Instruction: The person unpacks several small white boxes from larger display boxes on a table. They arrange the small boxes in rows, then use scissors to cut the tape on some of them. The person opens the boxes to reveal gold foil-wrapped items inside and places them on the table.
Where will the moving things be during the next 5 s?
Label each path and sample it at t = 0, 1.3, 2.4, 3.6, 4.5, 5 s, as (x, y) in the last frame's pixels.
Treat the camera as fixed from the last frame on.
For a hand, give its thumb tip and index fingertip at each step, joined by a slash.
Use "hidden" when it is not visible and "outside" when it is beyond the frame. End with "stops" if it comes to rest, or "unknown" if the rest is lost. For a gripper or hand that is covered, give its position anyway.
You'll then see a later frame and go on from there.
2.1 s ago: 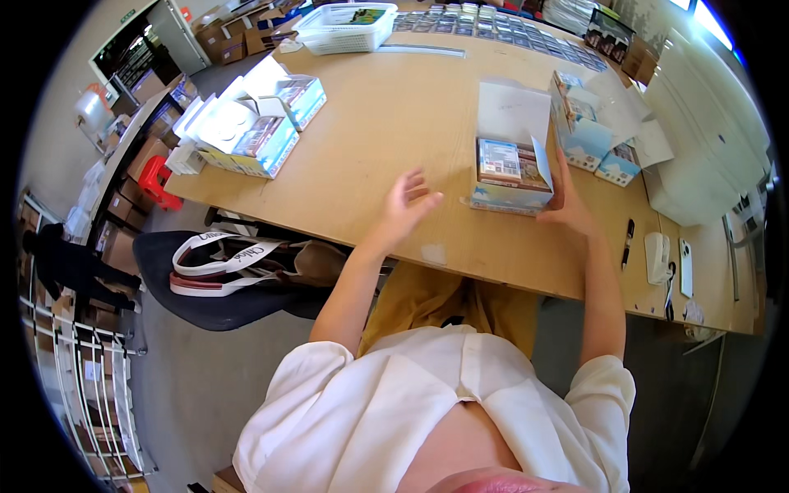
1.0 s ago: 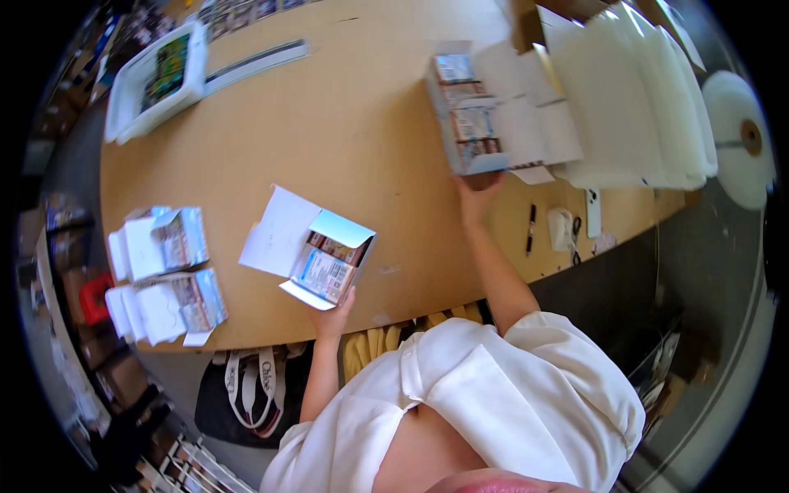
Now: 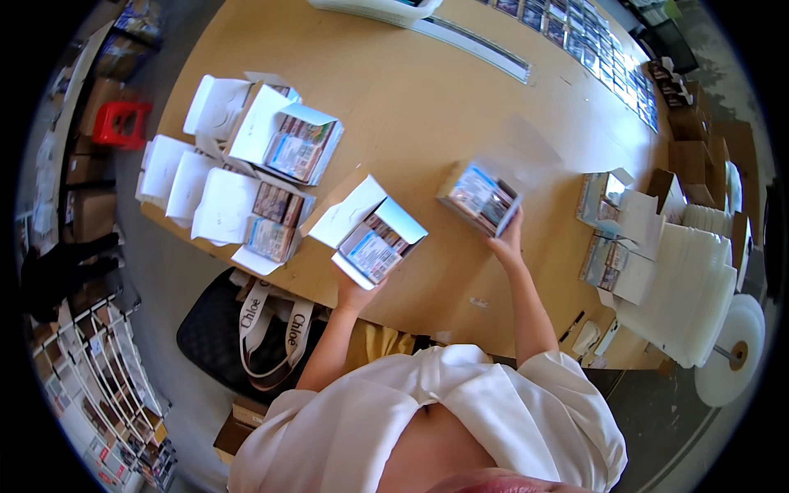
open blue and yellow display box: (375, 242) (366, 230) (380, 81) (337, 66) stops
open blue and yellow display box: (483, 197) (365, 83) (269, 42) stops
open blue and yellow display box: (607, 263) (607, 263) (607, 263) (608, 271) (584, 292) (396, 250)
left hand: (387, 271)/(370, 248) (371, 253)/(362, 229) (403, 117)/(348, 97) (382, 82)/(368, 76) (538, 274)/(528, 247) (370, 250)/(381, 252)
right hand: (478, 230)/(512, 196) (390, 133)/(429, 74) (512, 219)/(546, 200) (578, 286)/(583, 300) (557, 310)/(557, 306) (430, 209)/(429, 205)

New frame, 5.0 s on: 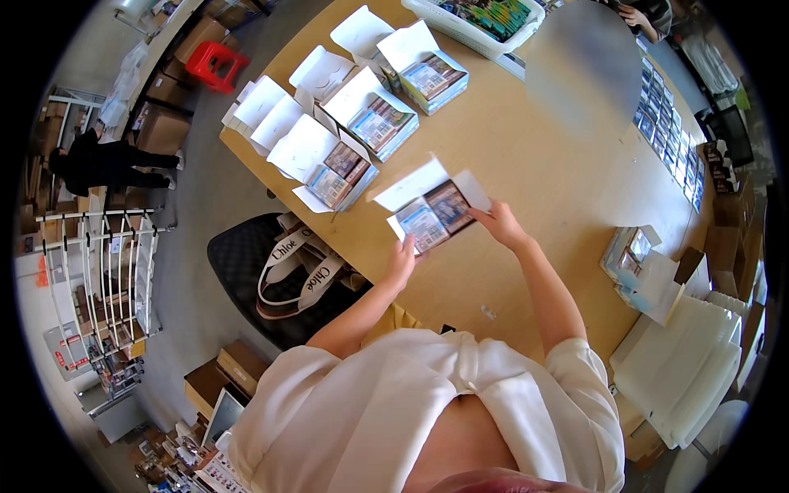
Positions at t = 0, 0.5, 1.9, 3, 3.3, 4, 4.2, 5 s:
open blue and yellow display box: (433, 214) (476, 126) (488, 74) stops
open blue and yellow display box: (634, 256) (634, 256) (609, 229) (509, 122) (503, 124) (503, 124) (505, 122) (502, 110)
open blue and yellow display box: hidden hidden (648, 278) (648, 278) (644, 278) (637, 266) (604, 223) (541, 153)
left hand: (411, 232)/(421, 238) (451, 154)/(460, 154) (490, 186)/(489, 182) (491, 159)/(489, 146) (472, 141)/(472, 134) (475, 146)/(473, 135) (479, 151)/(478, 141) (493, 144)/(484, 136)
right hand: (472, 210)/(473, 208) (555, 201)/(559, 197) (604, 260)/(610, 243) (566, 168)/(575, 162) (629, 293)/(623, 302) (619, 288)/(612, 284) (610, 250)/(602, 246) (564, 153)/(559, 147)

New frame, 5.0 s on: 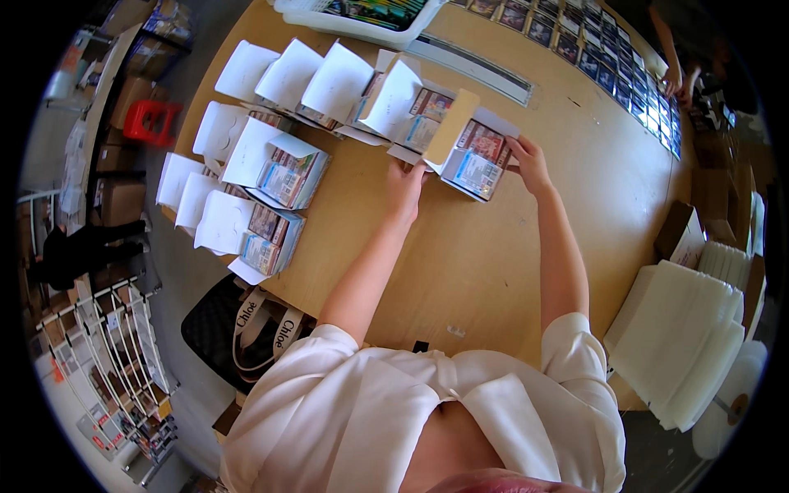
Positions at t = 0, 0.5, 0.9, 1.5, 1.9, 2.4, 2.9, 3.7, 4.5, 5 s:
open blue and yellow display box: (349, 95) (359, 96) (354, 111) stops
pair of small white boxes: hidden hidden hidden hidden (187, 204) (186, 222) (180, 252) (453, 276) (410, 278) (416, 272)
pair of small white boxes: hidden hidden (165, 194) (165, 194) (165, 194) (165, 194) (165, 194) (164, 196) (134, 236) (402, 258)
left hand: (419, 155)/(410, 146) (367, 132)/(373, 132) (281, 203)/(285, 166) (203, 214)/(177, 196) (206, 208)/(185, 196) (202, 218)/(180, 226) (207, 266)/(190, 222) (168, 200)/(140, 201) (158, 238)/(121, 234) (389, 269)/(406, 233)
right hand: (511, 138)/(505, 131) (518, 167)/(506, 160) (520, 205)/(525, 200) (446, 250)/(450, 240) (445, 261)/(450, 249) (435, 271)/(441, 259) (351, 298)/(357, 255) (450, 290)/(471, 270) (406, 293)/(417, 265) (421, 288)/(430, 244)

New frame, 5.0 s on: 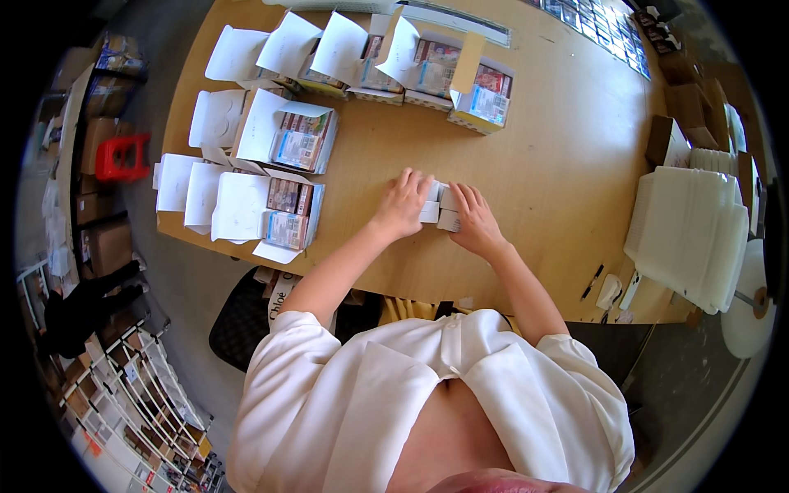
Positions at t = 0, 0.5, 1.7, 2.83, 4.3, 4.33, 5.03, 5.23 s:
pair of small white boxes: (158, 176) (158, 176) (171, 180) (309, 199) (382, 213) stops
small white box: hidden hidden hidden hidden (179, 168) (179, 168) (179, 170) (166, 199)
left hand: (417, 218)/(428, 177) (229, 170)/(215, 155) (184, 181)/(170, 175) (321, 239)/(302, 201) (192, 190)/(177, 187) (195, 185)/(177, 181) (200, 177)/(187, 172) (181, 198)/(162, 206)
right hand: (453, 229)/(454, 182) (436, 231)/(431, 181) (452, 222)/(455, 180) (442, 231)/(435, 184) (418, 219)/(402, 206) (421, 218)/(405, 205) (424, 220)/(408, 206) (431, 223)/(417, 209)

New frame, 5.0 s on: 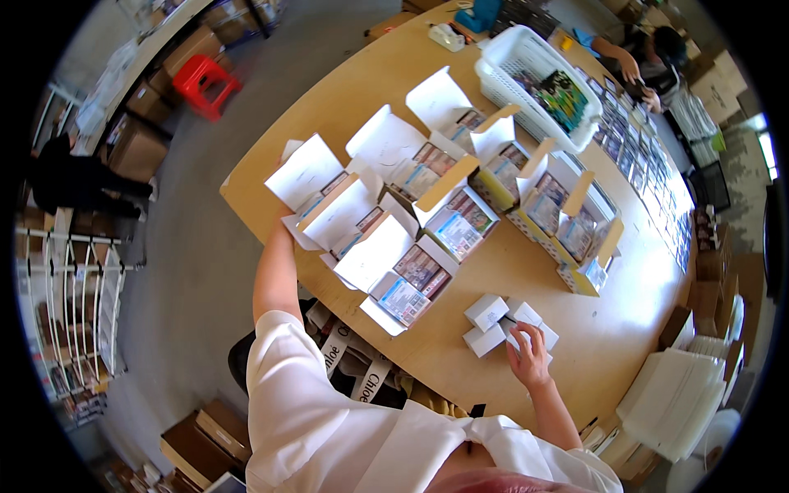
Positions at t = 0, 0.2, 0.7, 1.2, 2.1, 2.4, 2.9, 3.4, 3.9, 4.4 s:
small white box: hidden (243, 177) (498, 286) (557, 389) (565, 383) (570, 402) (571, 397) (570, 401) (564, 410) (564, 412)
small white box: (292, 150) (260, 167) (526, 236) (572, 380) (583, 384) stops
left hand: (309, 175)/(296, 159) (274, 178)/(250, 170) (480, 298)/(503, 253) (543, 396)/(577, 381) (551, 377)/(566, 379) (555, 393)/(570, 402) (557, 401)/(570, 374) (551, 410)/(569, 388) (549, 411)/(569, 397) (549, 412)/(568, 398)
right hand: (511, 344)/(512, 330) (516, 350)/(518, 336) (524, 383)/(568, 348) (545, 396)/(577, 370) (584, 388)/(582, 374) (579, 407)/(586, 389) (569, 409)/(587, 393) (555, 411)/(575, 403) stops

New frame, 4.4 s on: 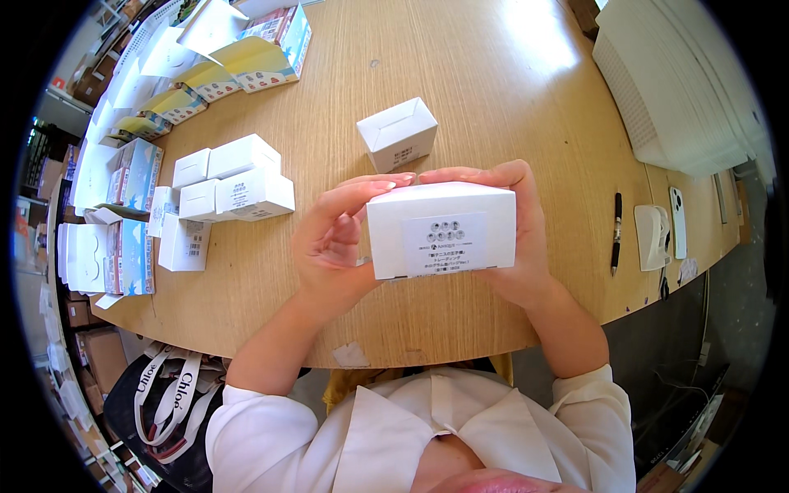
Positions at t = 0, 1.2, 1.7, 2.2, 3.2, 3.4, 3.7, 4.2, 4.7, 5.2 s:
small white box: (441, 229) (439, 228) (420, 196) (424, 199) (429, 207) (427, 208) (427, 209) (427, 208) (420, 196) (397, 227)
left hand: (409, 264)/(386, 191) (413, 261)/(383, 182) (397, 240)/(369, 178) (397, 257)/(364, 179) (398, 274)/(362, 184) (396, 279)/(359, 188) (397, 279)/(360, 189) (397, 271)/(361, 186) (423, 267)/(379, 152) (347, 218)/(411, 172)
right hand: (438, 250)/(471, 185) (437, 259)/(471, 184) (427, 262)/(456, 151) (427, 272)/(454, 160) (428, 277)/(456, 163) (427, 276)/(458, 165) (426, 276)/(457, 167) (425, 273)/(458, 166) (430, 234)/(446, 185) (408, 290)/(435, 171)

